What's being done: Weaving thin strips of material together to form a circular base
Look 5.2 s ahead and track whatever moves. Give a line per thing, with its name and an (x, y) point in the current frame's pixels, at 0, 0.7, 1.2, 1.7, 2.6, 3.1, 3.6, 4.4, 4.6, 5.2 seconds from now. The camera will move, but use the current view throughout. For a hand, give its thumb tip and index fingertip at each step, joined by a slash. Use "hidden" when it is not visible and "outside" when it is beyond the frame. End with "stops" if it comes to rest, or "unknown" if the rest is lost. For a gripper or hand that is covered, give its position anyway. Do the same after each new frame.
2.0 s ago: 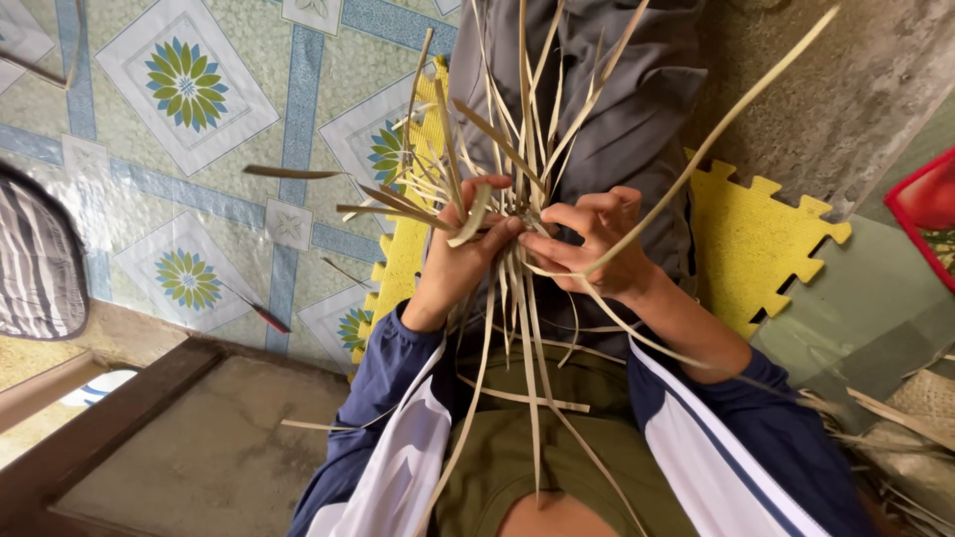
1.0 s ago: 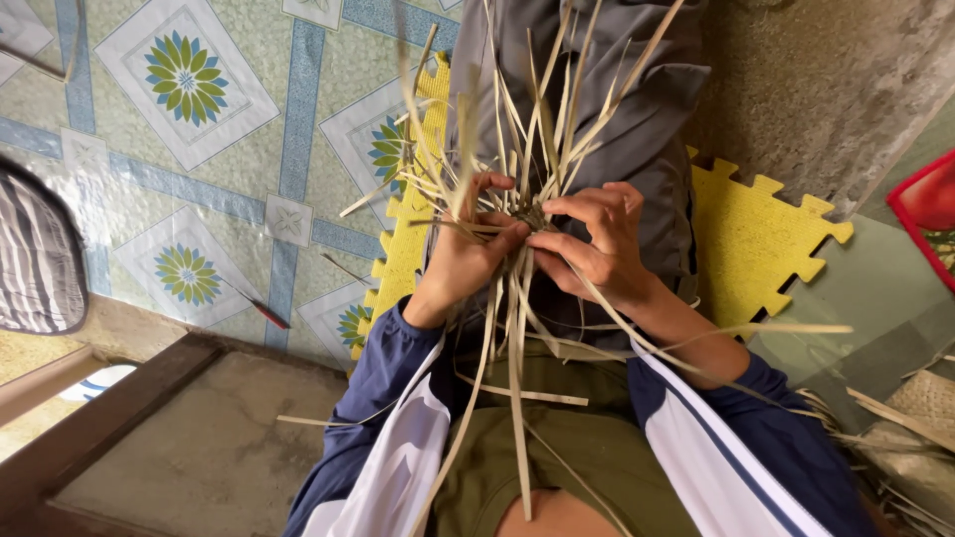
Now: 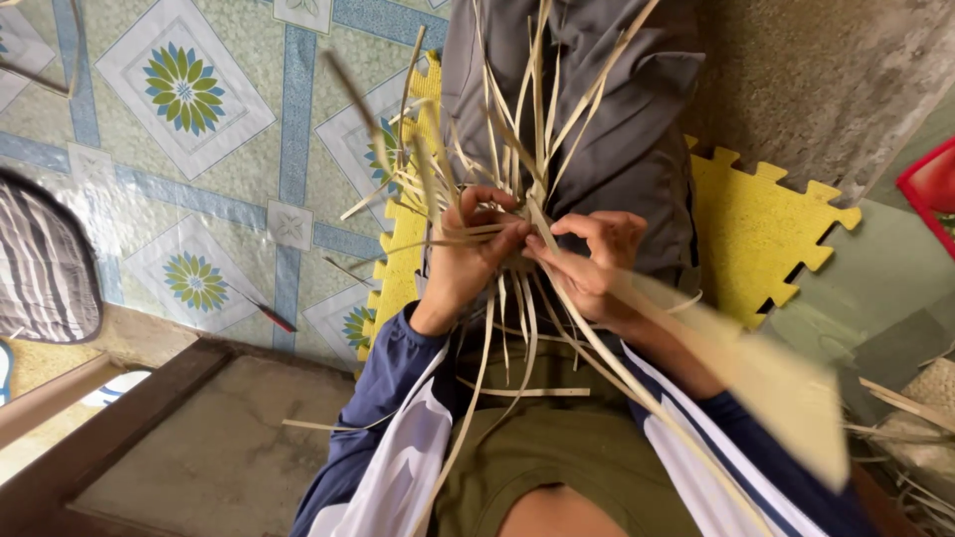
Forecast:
left hand: (532, 228)/(519, 200) (530, 239)/(500, 206) (536, 235)/(497, 199) (530, 234)/(497, 202) (535, 234)/(526, 222) (517, 234)/(520, 214) (521, 238)/(516, 199) (523, 232)/(501, 188) (526, 232)/(505, 186) (535, 251)/(519, 207)
right hand: (531, 247)/(533, 252) (529, 240)/(528, 230) (532, 230)/(555, 207) (538, 260)/(529, 248) (535, 237)/(531, 233) (570, 224)/(570, 207) (529, 226)/(530, 214) (533, 253)/(528, 243) (539, 244)/(536, 244) (531, 231)/(538, 217)

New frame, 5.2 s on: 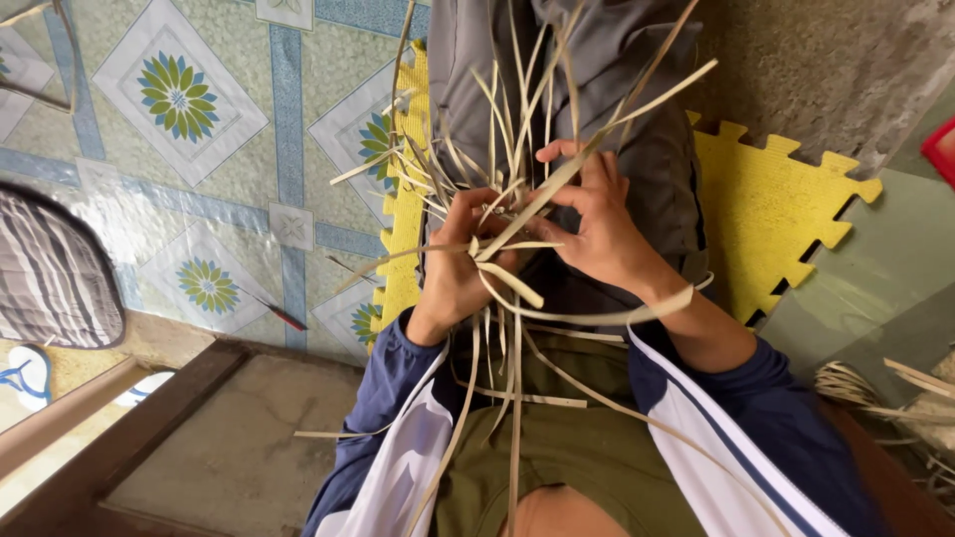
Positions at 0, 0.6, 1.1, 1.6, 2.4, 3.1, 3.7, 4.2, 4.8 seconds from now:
woven piece of pale strips: (512, 216) (512, 213) (509, 220) (536, 161) (471, 211) (524, 156) (508, 164) (499, 157) (502, 155)
left hand: (526, 246)/(507, 201) (521, 228)/(500, 195) (518, 215)/(482, 182) (555, 179)/(519, 120) (487, 226)/(451, 184) (546, 168)/(523, 105) (527, 179)/(506, 157) (508, 180)/(504, 179) (513, 174)/(504, 175)
right hand: (523, 224)/(529, 210) (525, 239)/(530, 241) (535, 252)/(557, 235) (545, 167)/(555, 165) (485, 230)/(482, 227) (560, 168)/(560, 147) (537, 165)/(535, 155) (522, 161)/(520, 151) (518, 156)/(530, 154)

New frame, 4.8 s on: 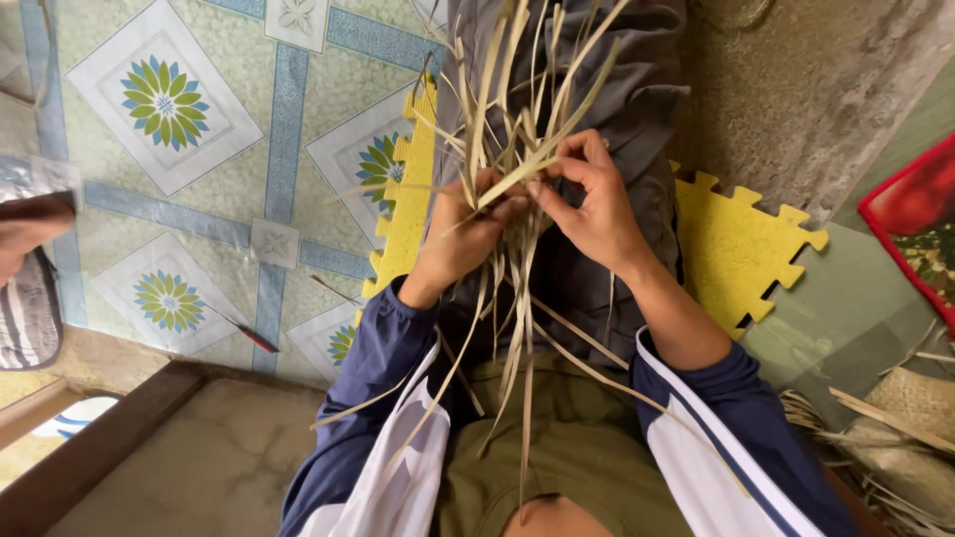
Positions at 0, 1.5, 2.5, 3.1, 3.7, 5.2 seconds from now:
woven piece of pale strips: (518, 183) (528, 200) (520, 223) (518, 239) (516, 233) (532, 193)
left hand: (529, 201)/(520, 202) (543, 219)/(513, 191) (529, 238)/(505, 217) (527, 251)/(498, 207) (541, 245)/(516, 219) (552, 213)/(540, 175)
right hand: (532, 185)/(542, 185) (535, 207)/(538, 204) (523, 257)/(526, 237) (543, 233)/(544, 225) (519, 263)/(518, 253) (552, 200)/(544, 185)

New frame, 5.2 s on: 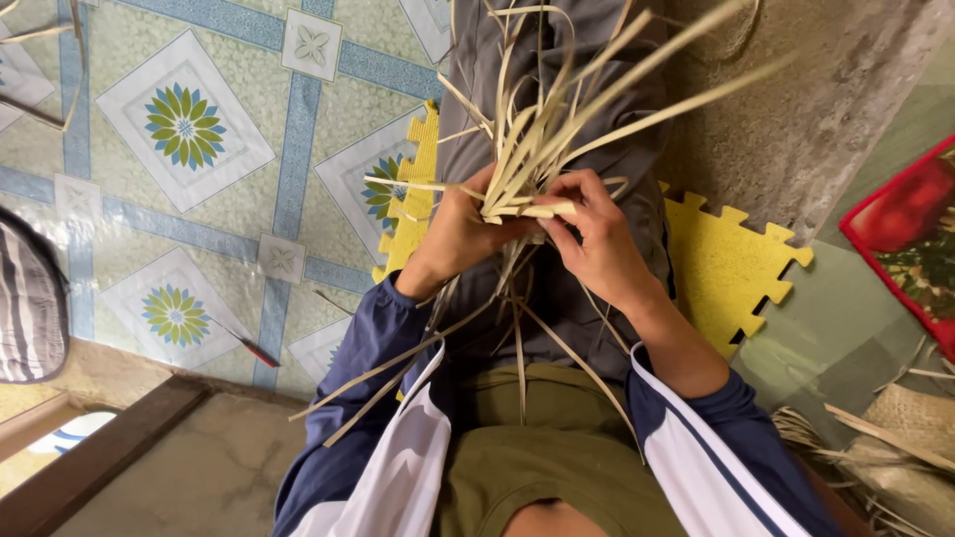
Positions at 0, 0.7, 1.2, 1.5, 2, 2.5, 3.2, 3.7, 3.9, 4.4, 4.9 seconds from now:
woven piece of pale strips: (525, 209) (531, 203) (525, 197) (526, 192) (530, 205) (533, 211) (530, 212) (537, 208) (537, 218) (529, 235) (534, 225)
left hand: (544, 227)/(532, 191) (547, 228)/(536, 203) (536, 217)/(529, 209) (536, 218)/(527, 211) (530, 207)/(521, 208) (534, 213)/(520, 209) (543, 221)/(527, 204) (549, 232)/(537, 210) (537, 222)/(542, 209) (542, 235)/(540, 226) (552, 239)/(545, 230)
right hand: (545, 216)/(537, 202) (547, 212)/(540, 205) (542, 204)/(537, 194) (531, 202)/(536, 191) (529, 228)/(531, 227) (532, 243)/(537, 220) (551, 220)/(551, 214) (548, 220)/(555, 208) (543, 235)/(548, 235) (531, 258)/(540, 236) (536, 230)/(541, 225)

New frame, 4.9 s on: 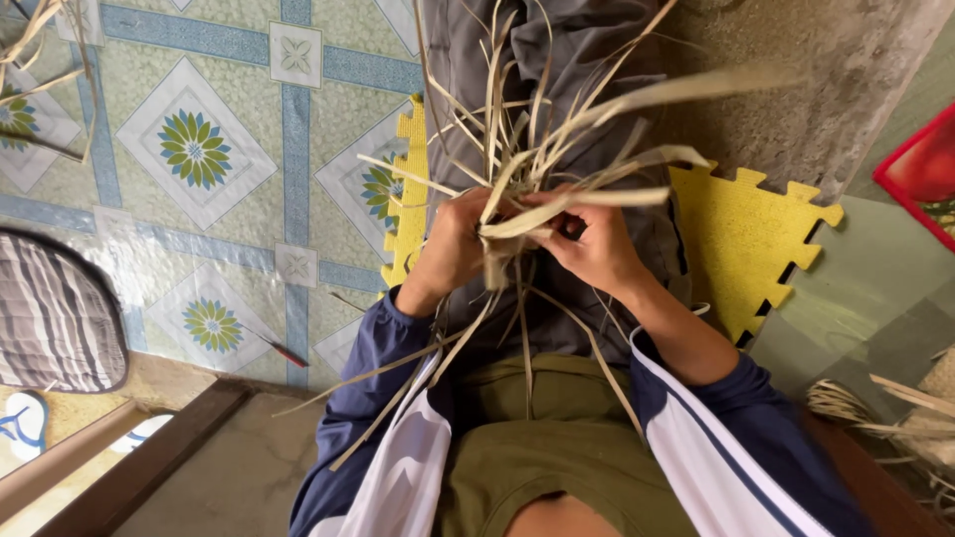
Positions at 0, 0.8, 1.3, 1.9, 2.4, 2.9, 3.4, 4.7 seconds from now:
left hand: (533, 226)/(526, 217) (515, 231)/(489, 230) (508, 218)/(499, 226) (514, 222)/(503, 226) (512, 216)/(499, 224) (513, 219)/(502, 219) (517, 212)/(500, 221) (511, 248)/(509, 229)
right hand: (519, 218)/(523, 212) (514, 216)/(510, 209) (544, 219)/(539, 214) (519, 209)/(541, 202) (536, 235)/(529, 238) (524, 221)/(524, 203) (524, 219)/(541, 212) (462, 293)/(439, 287)

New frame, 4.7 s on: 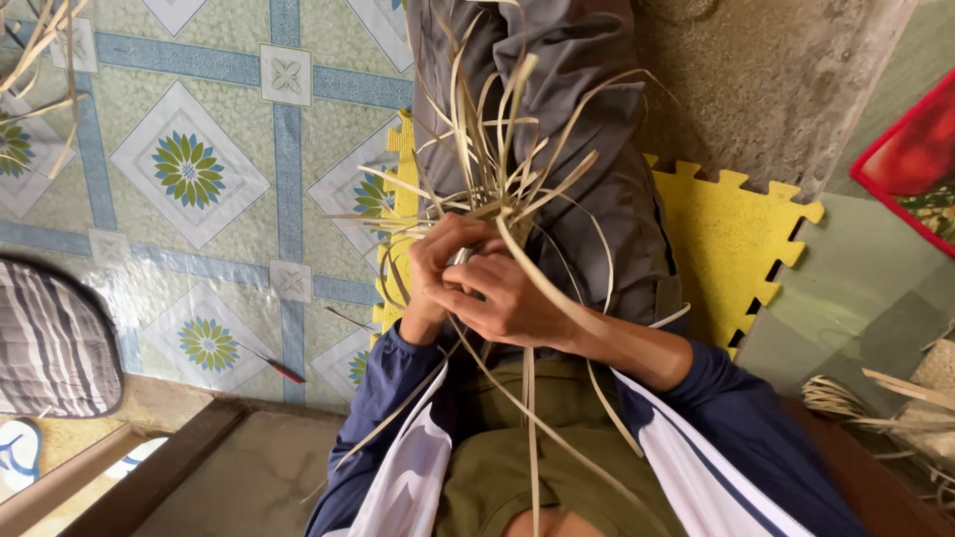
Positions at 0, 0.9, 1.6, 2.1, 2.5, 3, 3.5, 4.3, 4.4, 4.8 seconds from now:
woven piece of pale strips: (494, 221) (487, 216) (494, 220) (497, 214) (497, 218) (503, 219) (508, 224) (507, 222) (508, 220) (484, 203)
left hand: (499, 254)/(497, 236) (486, 230)/(486, 233) (491, 224)/(473, 221) (500, 236)/(489, 230) (503, 233)/(483, 215) (507, 226)/(483, 205) (522, 231)/(498, 207) (506, 226)/(475, 209) (506, 223)/(473, 209) (480, 204)/(448, 203)
right hand: (453, 300)/(429, 294) (494, 222)/(497, 222) (509, 251)/(502, 239) (509, 219)/(519, 219) (515, 215)/(519, 210) (517, 242)/(516, 242) (527, 244)/(525, 249) (518, 256)/(519, 251) (520, 263)/(520, 260) (625, 298)/(616, 299)

